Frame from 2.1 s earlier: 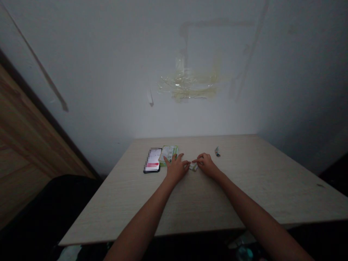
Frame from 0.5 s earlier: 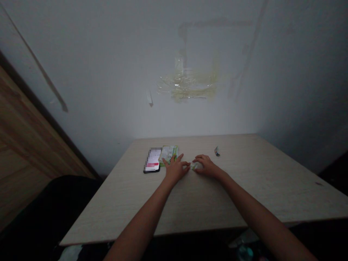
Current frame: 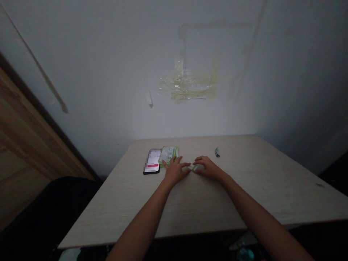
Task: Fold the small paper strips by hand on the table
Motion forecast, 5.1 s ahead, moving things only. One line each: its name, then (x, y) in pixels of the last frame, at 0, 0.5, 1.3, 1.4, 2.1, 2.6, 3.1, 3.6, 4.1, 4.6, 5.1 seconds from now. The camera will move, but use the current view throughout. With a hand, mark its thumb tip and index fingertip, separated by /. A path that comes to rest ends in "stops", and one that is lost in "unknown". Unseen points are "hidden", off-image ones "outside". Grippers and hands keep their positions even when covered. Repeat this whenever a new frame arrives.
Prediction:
right hand: (196, 171)/(193, 165) (195, 169)/(195, 169) (195, 165)/(196, 166) stops

